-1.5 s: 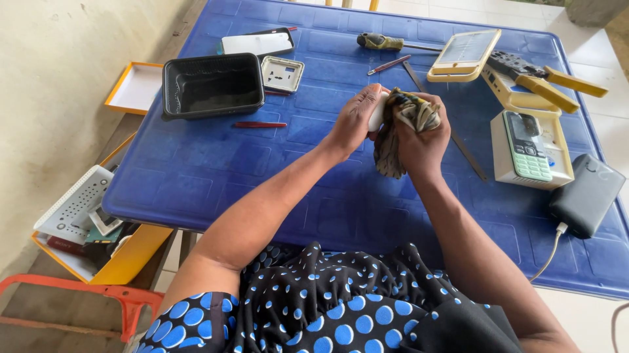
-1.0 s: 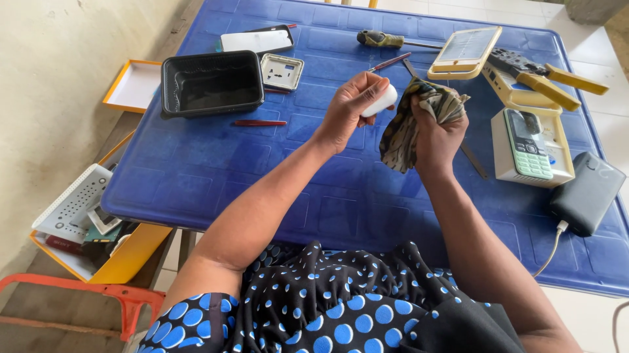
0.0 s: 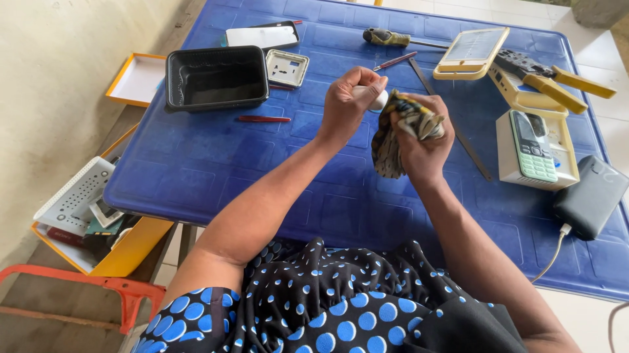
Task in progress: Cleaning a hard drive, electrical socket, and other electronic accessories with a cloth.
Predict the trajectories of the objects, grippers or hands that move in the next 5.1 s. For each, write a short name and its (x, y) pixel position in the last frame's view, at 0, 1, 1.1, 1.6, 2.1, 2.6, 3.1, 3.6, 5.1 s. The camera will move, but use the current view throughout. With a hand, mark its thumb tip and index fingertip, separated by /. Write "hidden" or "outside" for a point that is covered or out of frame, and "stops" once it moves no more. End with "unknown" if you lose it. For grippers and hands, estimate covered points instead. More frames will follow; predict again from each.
white earbud case: (375, 98) (363, 104) (365, 105) (366, 108) (367, 111) (371, 120) (373, 123) (371, 125) (380, 109)
left hand: (384, 78)/(383, 89) (341, 64)/(370, 71) (346, 68)/(372, 79) (384, 97)/(392, 86) (349, 65)/(384, 71) (359, 66)/(380, 67) (369, 69)/(385, 67) (376, 74)/(385, 71) (377, 79)/(394, 106)
right hand: (393, 114)/(403, 99) (377, 120)/(386, 110) (375, 123)/(384, 111) (379, 121)/(390, 110) (393, 108)/(400, 101) (391, 110)/(394, 106) (395, 106)/(397, 104) (388, 112)/(395, 105) (389, 113)/(397, 98)

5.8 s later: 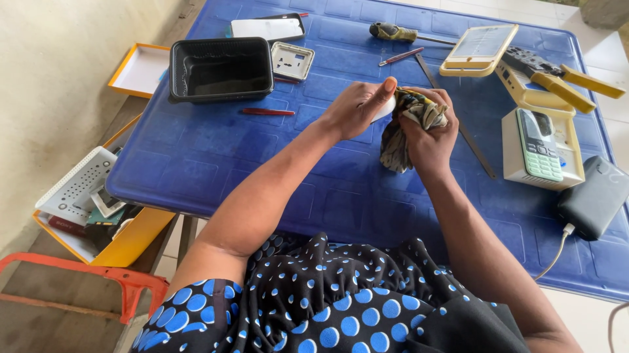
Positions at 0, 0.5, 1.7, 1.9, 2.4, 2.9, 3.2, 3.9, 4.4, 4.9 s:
white earbud case: (385, 107) (383, 99) (374, 88) (373, 87) (368, 82) (373, 83) (373, 83) (291, 130) (107, 180) (91, 204)
patterned cleaning cloth: (408, 122) (406, 121) (388, 130) (388, 133) (394, 129) (389, 130) (393, 127) (357, 142) (265, 174) (203, 195)
left hand: (388, 86)/(368, 113) (377, 64)/(406, 67) (351, 52)/(388, 80) (348, 48)/(386, 76) (339, 43)/(384, 70) (357, 50)/(382, 73) (357, 46)/(383, 71) (277, 92)/(309, 126) (86, 153)/(133, 163) (108, 197)/(98, 199)
right hand: (400, 114)/(404, 91) (399, 113)/(403, 93) (381, 133)/(380, 103) (381, 139)/(376, 111) (385, 127)/(387, 102) (384, 130)/(385, 107) (392, 126)/(391, 105) (352, 142)/(351, 125) (270, 184)/(246, 160) (211, 200)/(186, 185)

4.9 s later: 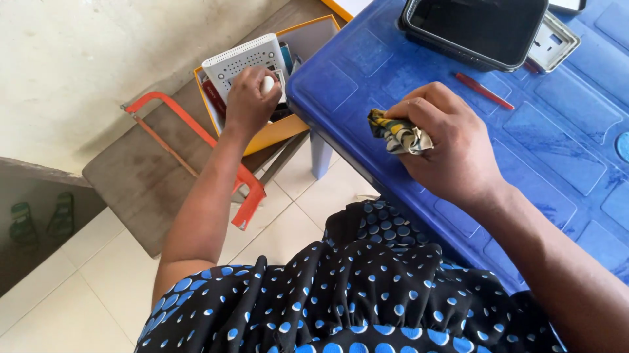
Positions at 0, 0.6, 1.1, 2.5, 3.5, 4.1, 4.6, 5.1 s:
white earbud case: (267, 85) (280, 102) stops
patterned cleaning cloth: (400, 134) (427, 134) (543, 152) outside outside outside outside (627, 178)
red pen: (484, 91) (484, 91) (484, 91) outside outside outside outside outside
left hand: (280, 87)/(271, 84) (289, 101)/(283, 93) (377, 39)/(384, 22) outside outside outside outside outside
right hand: (400, 143)/(394, 116) (424, 150)/(421, 116) (529, 146)/(550, 123) outside outside outside outside (617, 155)/outside

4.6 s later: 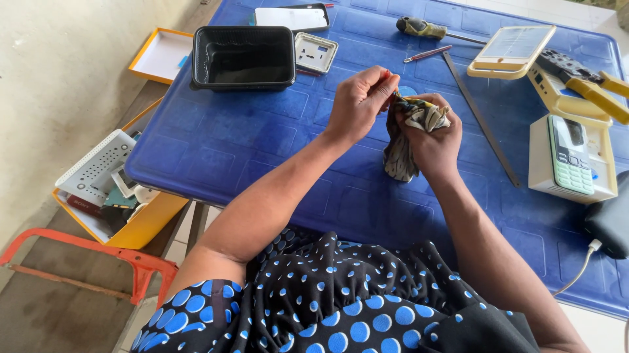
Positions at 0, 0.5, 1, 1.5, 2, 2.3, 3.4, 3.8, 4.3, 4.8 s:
patterned cleaning cloth: (411, 128) (410, 130) (409, 129) (434, 118) (424, 120) (433, 118) (430, 130) (430, 132) (419, 143) (445, 120)
red pen: (391, 83) (375, 88) (399, 90) (414, 102) (408, 106) (404, 110) (407, 111) (402, 108) (424, 105) (399, 78)
left hand: (398, 78)/(395, 92) (374, 59)/(379, 74) (386, 75)/(412, 95) (409, 96)/(411, 122) (405, 101)/(417, 88) (414, 110)/(417, 96) (422, 116)/(418, 112) (420, 110)/(405, 113) (420, 108)/(411, 96) (397, 80)/(400, 90)
right hand: (398, 114)/(406, 104) (396, 118)/(404, 107) (393, 113)/(404, 102) (434, 90)/(446, 87) (412, 102)/(427, 94) (422, 94)/(437, 90) (440, 93)/(426, 95) (439, 95)/(424, 99) (419, 111)/(407, 114) (439, 101)/(445, 90)

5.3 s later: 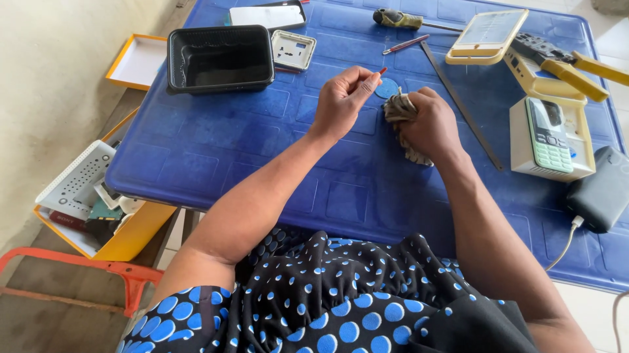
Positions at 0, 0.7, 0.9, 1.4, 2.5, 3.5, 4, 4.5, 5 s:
patterned cleaning cloth: (404, 121) (392, 119) (402, 112) (409, 105) (393, 117) (405, 117) (395, 126) (408, 117) (409, 116)
red pen: (379, 75) (381, 85) (380, 85) (378, 85) (386, 85) (383, 96) (371, 90) (384, 96) (379, 103)
left hand: (376, 76)/(379, 86) (370, 84)/(387, 84) (377, 93)/(392, 99) (377, 91)/(388, 87) (374, 97)/(387, 79) (383, 104)/(392, 74) (372, 93)/(374, 69) (381, 98)/(390, 75) (385, 112)/(391, 74)
right hand: (398, 118)/(401, 107) (383, 115)/(388, 95) (391, 104)/(400, 87) (400, 98)/(409, 81) (386, 114)/(390, 90) (398, 96)/(396, 92) (380, 108)/(380, 103) (394, 98)/(397, 93) (395, 95)/(399, 91)

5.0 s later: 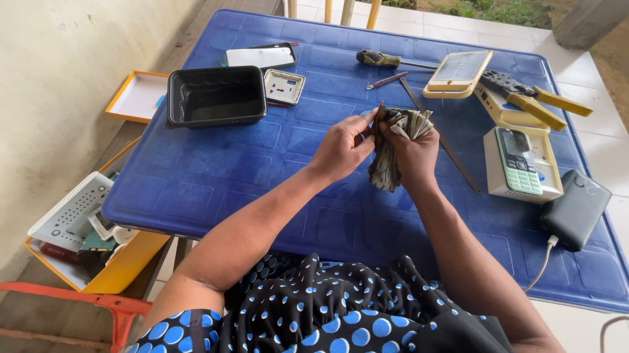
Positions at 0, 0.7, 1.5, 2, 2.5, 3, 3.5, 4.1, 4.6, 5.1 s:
patterned cleaning cloth: (396, 141) (393, 141) (404, 136) (399, 143) (399, 142) (400, 141) (404, 134) (393, 137) (407, 129) (397, 134)
red pen: (369, 129) (368, 122) (377, 127) (381, 124) (378, 122) (380, 121) (381, 124) (376, 123) (375, 119) (379, 126)
left hand: (374, 137)/(379, 104) (367, 127)/(367, 92) (372, 140)/(390, 107) (380, 138)/(393, 107) (377, 135)/(383, 100) (377, 136)/(389, 103) (374, 149)/(390, 106) (368, 143)/(382, 116) (371, 138)/(383, 102) (372, 143)/(384, 110)
right hand: (383, 123)/(386, 119) (381, 123)/(384, 120) (404, 114)/(401, 113) (398, 113)/(392, 114) (392, 117)/(391, 115) (390, 120)/(390, 120) (399, 114)/(406, 108) (381, 130)/(387, 112) (400, 115)/(412, 102) (388, 130)/(394, 109)

